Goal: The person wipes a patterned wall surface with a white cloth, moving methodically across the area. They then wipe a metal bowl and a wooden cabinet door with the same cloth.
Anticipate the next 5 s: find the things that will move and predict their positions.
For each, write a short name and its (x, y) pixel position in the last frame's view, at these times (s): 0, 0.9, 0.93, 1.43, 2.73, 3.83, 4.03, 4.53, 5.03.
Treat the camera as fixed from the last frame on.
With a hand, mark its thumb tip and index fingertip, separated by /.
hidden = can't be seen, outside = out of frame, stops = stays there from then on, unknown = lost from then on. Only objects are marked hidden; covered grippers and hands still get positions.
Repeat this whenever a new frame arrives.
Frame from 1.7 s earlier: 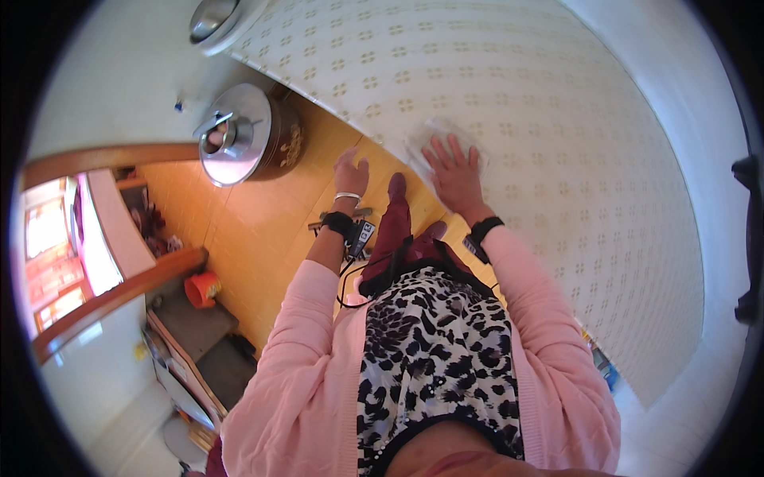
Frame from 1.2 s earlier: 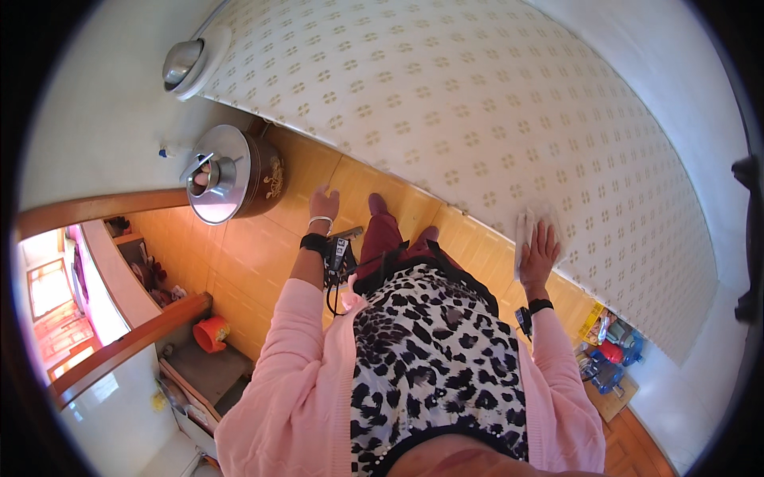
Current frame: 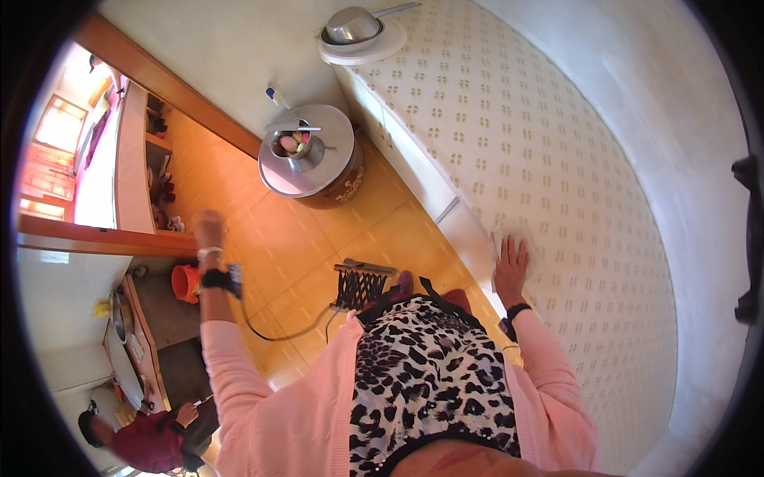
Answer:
white cloth: (512, 250) (423, 124) (417, 121) (372, 82) (536, 293) (548, 309) (543, 305) (577, 383) (591, 417)
left hand: (223, 224)/(220, 222) (342, 326)/(340, 327) (345, 330)/(343, 331) (349, 333)/(345, 335) (364, 288)/(359, 292) (383, 316)/(379, 310) (379, 321)/(375, 316) (411, 345)/(407, 342) (445, 369)/(439, 357)
right hand: (497, 260)/(505, 240) (412, 139)/(412, 118) (406, 131)/(405, 111) (365, 92)/(356, 78) (519, 303)/(534, 285) (527, 313)/(541, 297) (528, 309)/(538, 293) (566, 386)/(578, 376) (580, 420)/(592, 413)

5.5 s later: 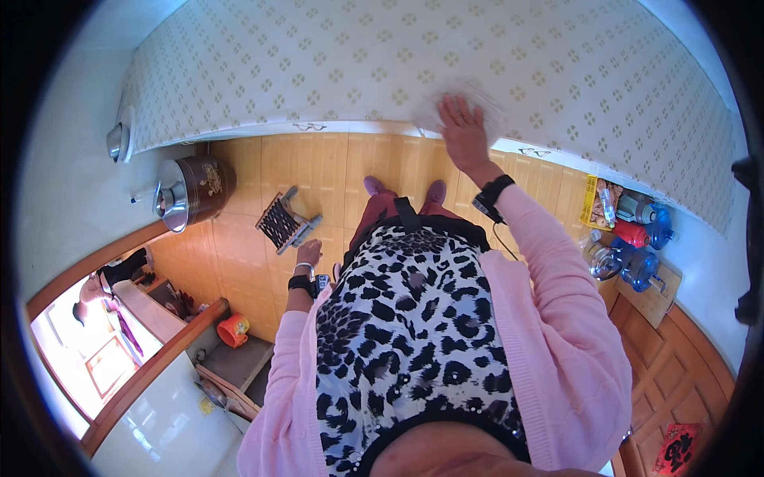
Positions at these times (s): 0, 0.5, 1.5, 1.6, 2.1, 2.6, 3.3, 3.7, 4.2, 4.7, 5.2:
white cloth: (457, 112) (556, 114) (431, 62) (458, 60) (334, 7) (239, 76) (496, 20) outside (246, 41) (527, 54) (390, 61)
left hand: (318, 240)/(318, 240) (302, 194)/(300, 190) (206, 132)/(220, 139) (208, 131)/(220, 141) (210, 134)/(220, 146) (207, 134)/(219, 146) (211, 137)/(223, 148) (209, 133)/(222, 146) (207, 134)/(220, 146) (209, 136)/(220, 147) (214, 133)/(226, 143)
right hand: (444, 129)/(441, 105) (538, 107)/(552, 95) (414, 65)/(434, 46) (438, 51)/(465, 43) (317, 12)/outside (234, 94)/(226, 82) outside/(518, 16) outside (240, 58)/(236, 43) (508, 46)/(536, 45) (371, 61)/(392, 44)

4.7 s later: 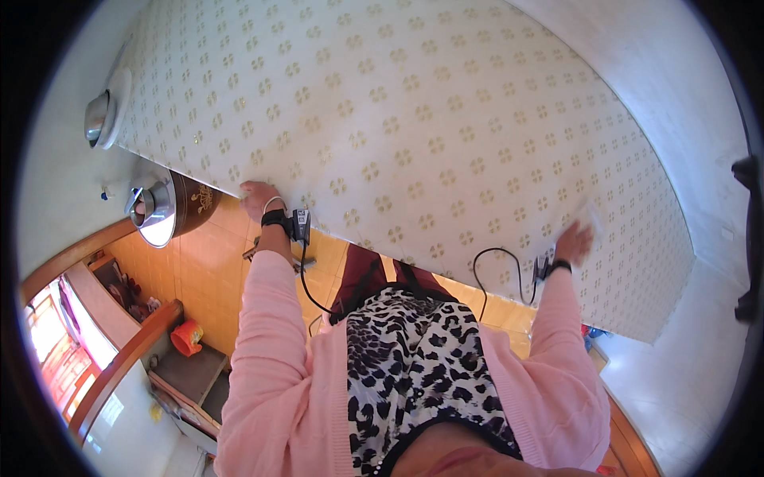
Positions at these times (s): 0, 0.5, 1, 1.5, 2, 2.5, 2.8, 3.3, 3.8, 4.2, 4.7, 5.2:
white cloth: (581, 233) (495, 213) (265, 120) (255, 103) (176, 102) (342, 46) (250, 60) (209, 21) outside outside (462, 35) (265, 5)
left hand: (243, 183)/(252, 198) (251, 182)/(259, 194) (219, 150)/(201, 140) (291, 110)/(263, 83) (192, 72)/(165, 92) (362, 78)/(364, 35) (270, 74)/(257, 45) outside/(202, 8) outside outside (476, 61)/(485, 29) outside
right hand: (572, 221)/(590, 225) (476, 199)/(503, 195) (278, 101)/(291, 80) (476, 124)/(501, 131) unknown

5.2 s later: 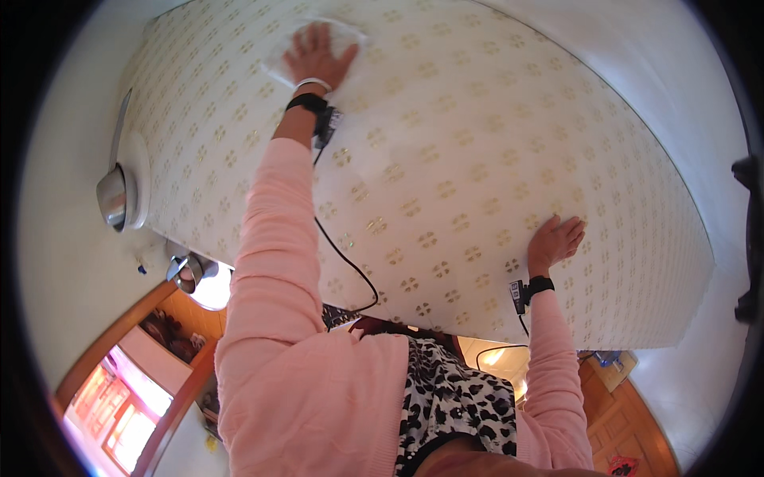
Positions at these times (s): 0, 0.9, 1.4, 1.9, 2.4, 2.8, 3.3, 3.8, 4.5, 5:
white cloth: (315, 55) (448, 286) (485, 302) (533, 307) (595, 317) (603, 313) (538, 293) (567, 239) (611, 308) (500, 225)
left hand: (355, 49)/(323, 24) (472, 312)/(468, 276) (487, 316)/(503, 294) (526, 320)/(547, 300) (583, 340)/(605, 318) (599, 325)/(614, 312) (551, 285)/(535, 282) (584, 231)/(569, 214) (606, 329)/(622, 304) (518, 205)/(485, 208)
right hand: (555, 218)/(577, 218) (555, 283)/(572, 274) (485, 394)/(490, 392) (505, 378)/(504, 376) (591, 364)/(593, 359) (639, 324)/(642, 318) (652, 276)/(658, 273) (649, 284)/(657, 282) stops

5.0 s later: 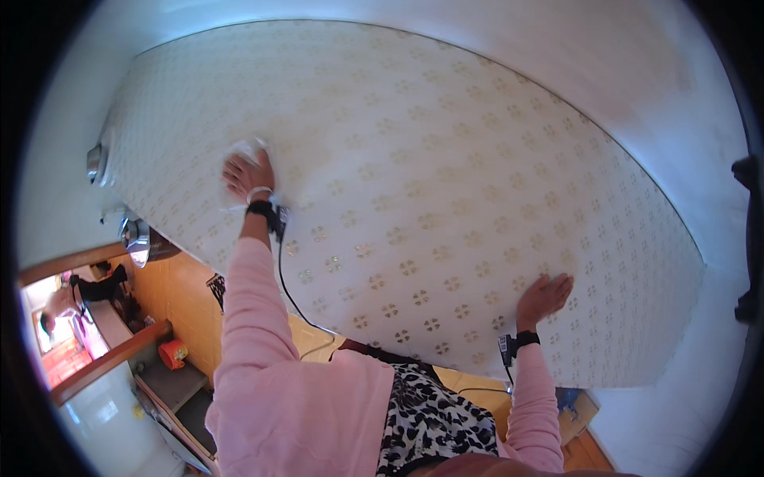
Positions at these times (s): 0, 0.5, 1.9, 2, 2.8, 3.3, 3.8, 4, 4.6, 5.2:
white cloth: (247, 171) (360, 99) (260, 122) (266, 102) (442, 64) (564, 134) (491, 86) (428, 68) (292, 121) (386, 279)
left hand: (263, 152)/(230, 155) (401, 99)/(364, 74) (282, 110)/(250, 108) (288, 79)/(257, 83) (482, 79)/(450, 42) (581, 167)/(578, 128) (530, 112)/(517, 77) (461, 80)/(440, 49) (315, 121)/(290, 101) (411, 296)/(392, 262)
right hand: (546, 276)/(567, 273) (542, 275)/(564, 272) (545, 280)/(566, 277) (545, 282)/(566, 278) (541, 281)/(564, 278) (540, 282)/(563, 278) (546, 283)/(567, 279) (548, 281)/(568, 278) (549, 274)/(569, 271) (540, 256)/(564, 249)

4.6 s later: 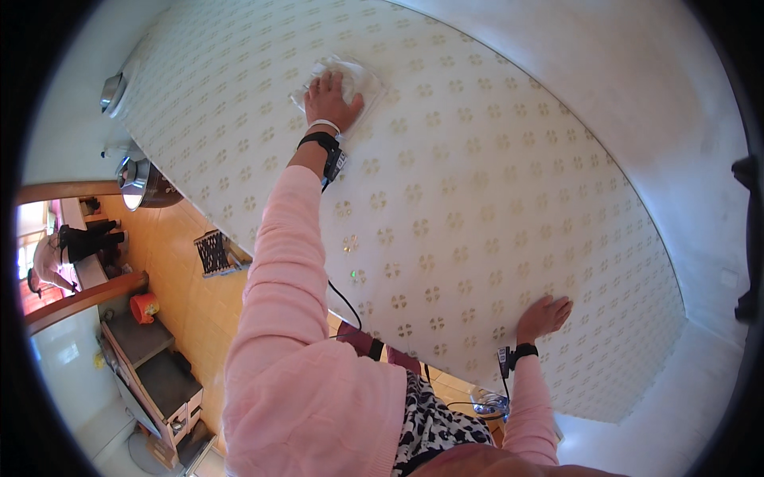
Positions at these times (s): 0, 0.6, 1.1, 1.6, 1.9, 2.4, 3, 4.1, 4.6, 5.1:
white cloth: (337, 92) (399, 271) (455, 337) (379, 296) (433, 323) (495, 354) (491, 256) (502, 212) (568, 336) (518, 192)
left hand: (360, 98)/(339, 72) (418, 293)/(409, 254) (462, 356)/(464, 324) (400, 307)/(374, 280) (448, 344)/(438, 314) (493, 375)/(503, 344) (504, 276)/(492, 234) (517, 229)/(509, 187) (550, 360)/(580, 338) (526, 213)/(527, 175)
right hand: (550, 297)/(567, 298) (544, 278)/(566, 277) (568, 363)/(579, 367) (566, 368)/(576, 371) (566, 367)/(576, 370) (565, 368)/(575, 371) (559, 368)/(571, 372) (555, 373)/(569, 376) stops

